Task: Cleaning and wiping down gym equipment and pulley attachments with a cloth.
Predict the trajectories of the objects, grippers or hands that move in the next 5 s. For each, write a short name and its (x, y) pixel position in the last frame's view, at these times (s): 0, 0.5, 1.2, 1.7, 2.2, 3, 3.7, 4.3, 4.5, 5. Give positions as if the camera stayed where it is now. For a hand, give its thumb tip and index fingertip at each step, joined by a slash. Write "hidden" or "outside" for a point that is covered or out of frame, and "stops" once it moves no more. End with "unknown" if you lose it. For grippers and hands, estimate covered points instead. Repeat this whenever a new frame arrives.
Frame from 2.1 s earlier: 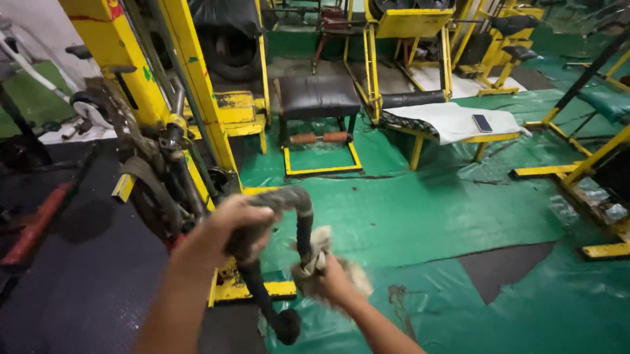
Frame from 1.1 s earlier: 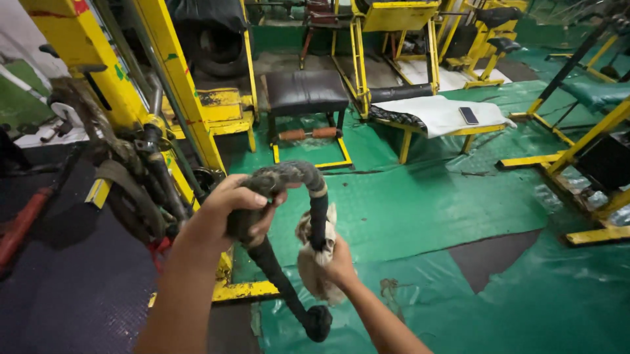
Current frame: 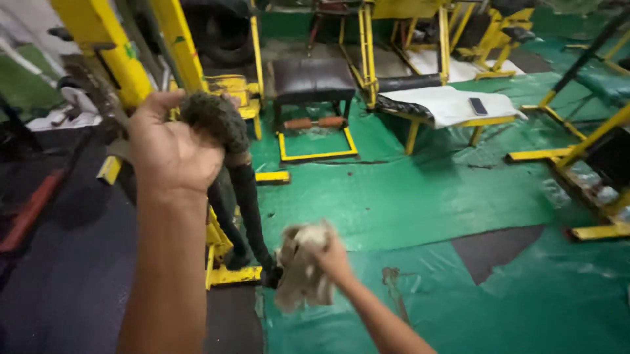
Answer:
black triceps rope attachment: (224, 133) (251, 132) (257, 126) (272, 117) (292, 273) (179, 247) (142, 137) (160, 156) (158, 159) (167, 175)
beige cleaning cloth: (303, 264) (279, 275) (297, 293) (295, 239) (333, 309) (230, 284) (160, 202) (157, 212) (160, 217) (167, 219)
left hand: (172, 96)/(206, 94) (189, 85)/(212, 82) (265, 142)/(262, 147) (245, 175)/(237, 170) (301, 281)/(296, 272) (137, 270)/(142, 245) (100, 148)/(98, 124) (127, 169)/(118, 146) (126, 171)/(115, 149) (132, 172)/(148, 169)
right hand: (309, 245)/(324, 220) (262, 274)/(270, 254) (300, 293)/(294, 269) (291, 243)/(281, 217) (299, 279)/(293, 251) (205, 251)/(204, 234) (144, 149)/(154, 134) (173, 168)/(177, 155) (174, 172)/(179, 158) (173, 187)/(180, 163)

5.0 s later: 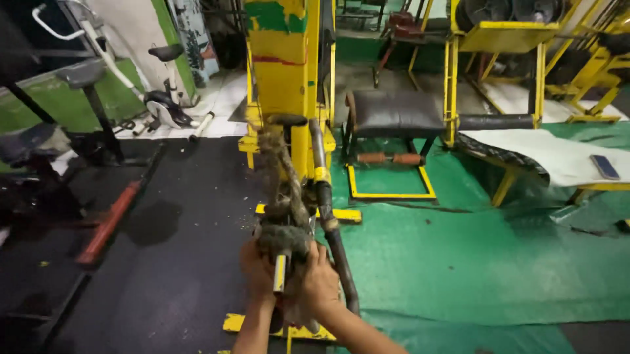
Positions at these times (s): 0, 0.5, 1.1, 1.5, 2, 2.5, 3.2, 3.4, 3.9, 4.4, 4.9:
black triceps rope attachment: (285, 240) (282, 235) (279, 227) (277, 222) stops
beige cleaning cloth: (298, 310) (310, 313) (260, 256) (274, 287) (301, 311) (307, 349) (341, 329) (353, 322) (338, 318) (351, 318) (394, 331)
left hand: (255, 239)/(268, 233) (261, 247)/(254, 228) (258, 221)/(255, 197) (263, 232)/(271, 222) (262, 325)/(254, 286) (274, 309)/(287, 302) (292, 297)/(318, 289) (296, 308)/(315, 304) (284, 297)/(312, 287) (325, 311)/(340, 301) (360, 313)/(376, 300)
right hand: (302, 265)/(314, 238) (295, 280)/(311, 232) (258, 249)/(285, 222) (269, 288)/(289, 262) (307, 300)/(314, 285) (337, 336)/(348, 321) (391, 323)/(360, 311) (398, 314)/(370, 305) (390, 320)/(369, 313) (394, 306)/(352, 307) (426, 316)/(396, 303)

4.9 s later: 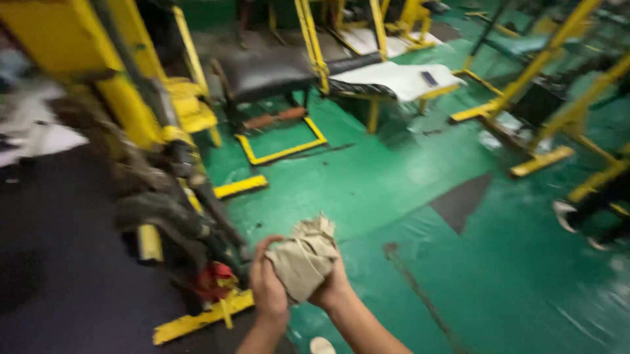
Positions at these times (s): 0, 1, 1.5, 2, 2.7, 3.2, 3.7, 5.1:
beige cleaning cloth: (302, 259) (302, 227) (304, 232) (199, 216) (161, 224) (224, 261) (136, 251) (196, 326)
left hand: (269, 257)/(279, 240) (275, 227)/(250, 205) (259, 248)/(259, 229) (150, 232)/(180, 241) (176, 227)/(195, 213) (171, 216)/(196, 219) (174, 231)/(186, 222) outside
right hand: (324, 236)/(299, 236) (341, 224)/(302, 217) (328, 222)/(299, 216) (204, 246)/(206, 215) (173, 266)/(176, 220) (238, 279)/(237, 256) (163, 269)/(156, 243) (193, 314)/(190, 318)

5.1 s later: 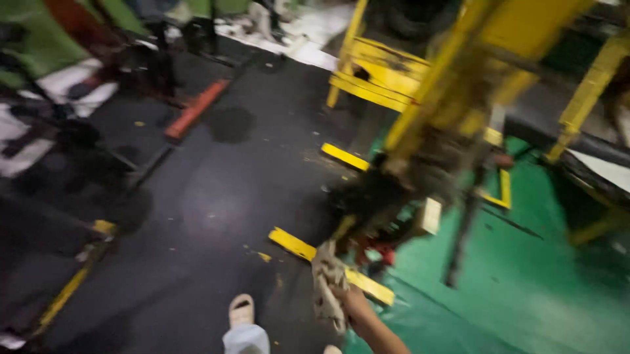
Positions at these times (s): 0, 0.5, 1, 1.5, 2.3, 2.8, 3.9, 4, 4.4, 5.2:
beige cleaning cloth: (330, 285) (252, 239) (256, 164) (298, 103) (348, 71) (427, 51) (489, 26) outside (469, 14) (382, 131)
left hand: (366, 341)/(362, 325) outside/(121, 12) unknown
right hand: (335, 276)/(328, 274) (258, 248)/(262, 254) (258, 172)/(261, 171) (297, 103)/(299, 104) (344, 66)/(361, 70) (405, 48)/(409, 49) (469, 56)/(481, 61) (486, 38)/(499, 30) (448, 38)/(461, 46) (380, 122)/(384, 133)

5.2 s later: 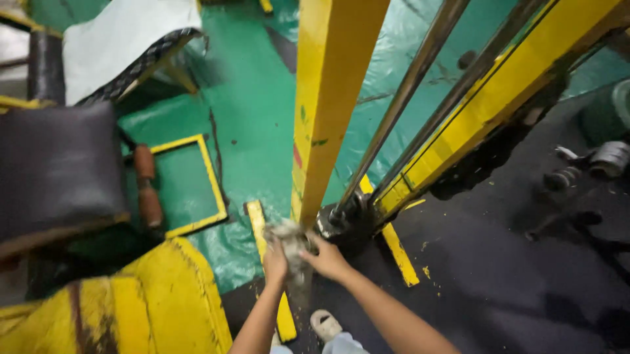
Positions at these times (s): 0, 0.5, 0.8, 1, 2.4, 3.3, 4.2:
beige cleaning cloth: (292, 251) (343, 239) (341, 211) (331, 213) (332, 214) (323, 223) (331, 217)
left hand: (282, 240)/(286, 244) (296, 199)/(299, 199) (310, 191)/(311, 192) (304, 189)/(303, 186) (314, 182)/(318, 193) (302, 190)/(302, 183) (309, 181)/(306, 182)
right hand: (303, 252)/(309, 236) (344, 228)/(344, 220) (334, 216)/(350, 197) (322, 216)/(334, 195) (332, 205)/(348, 187) (323, 209)/(337, 194) (330, 210)/(343, 195)

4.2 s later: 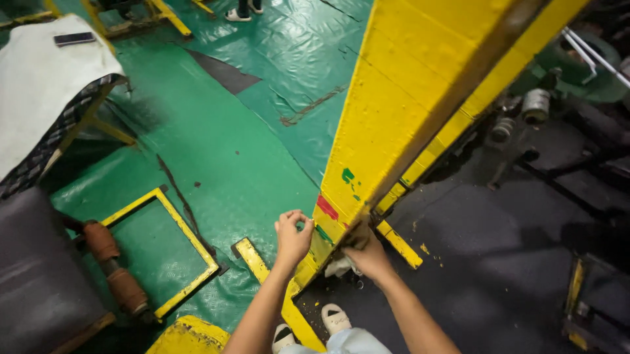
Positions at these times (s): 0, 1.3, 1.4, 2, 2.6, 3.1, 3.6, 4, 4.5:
beige cleaning cloth: (346, 256) (330, 257) (289, 224) (292, 208) (298, 150) (299, 201) (294, 198) (283, 209) (302, 275)
left hand: (311, 222)/(306, 223) (306, 248)/(311, 233) (299, 227)/(297, 214) (310, 205)/(306, 201) (290, 171)/(291, 139) (291, 181)/(297, 170) (296, 194)/(287, 188) (306, 210)/(294, 199) (278, 282)/(294, 263)
right hand: (343, 248)/(351, 228) (379, 230)/(364, 216) (375, 204)/(368, 184) (345, 171)/(341, 156) (344, 179)/(346, 160) (350, 172)/(351, 153) (359, 170)/(356, 151) (343, 174)/(337, 154) (343, 278)/(338, 272)

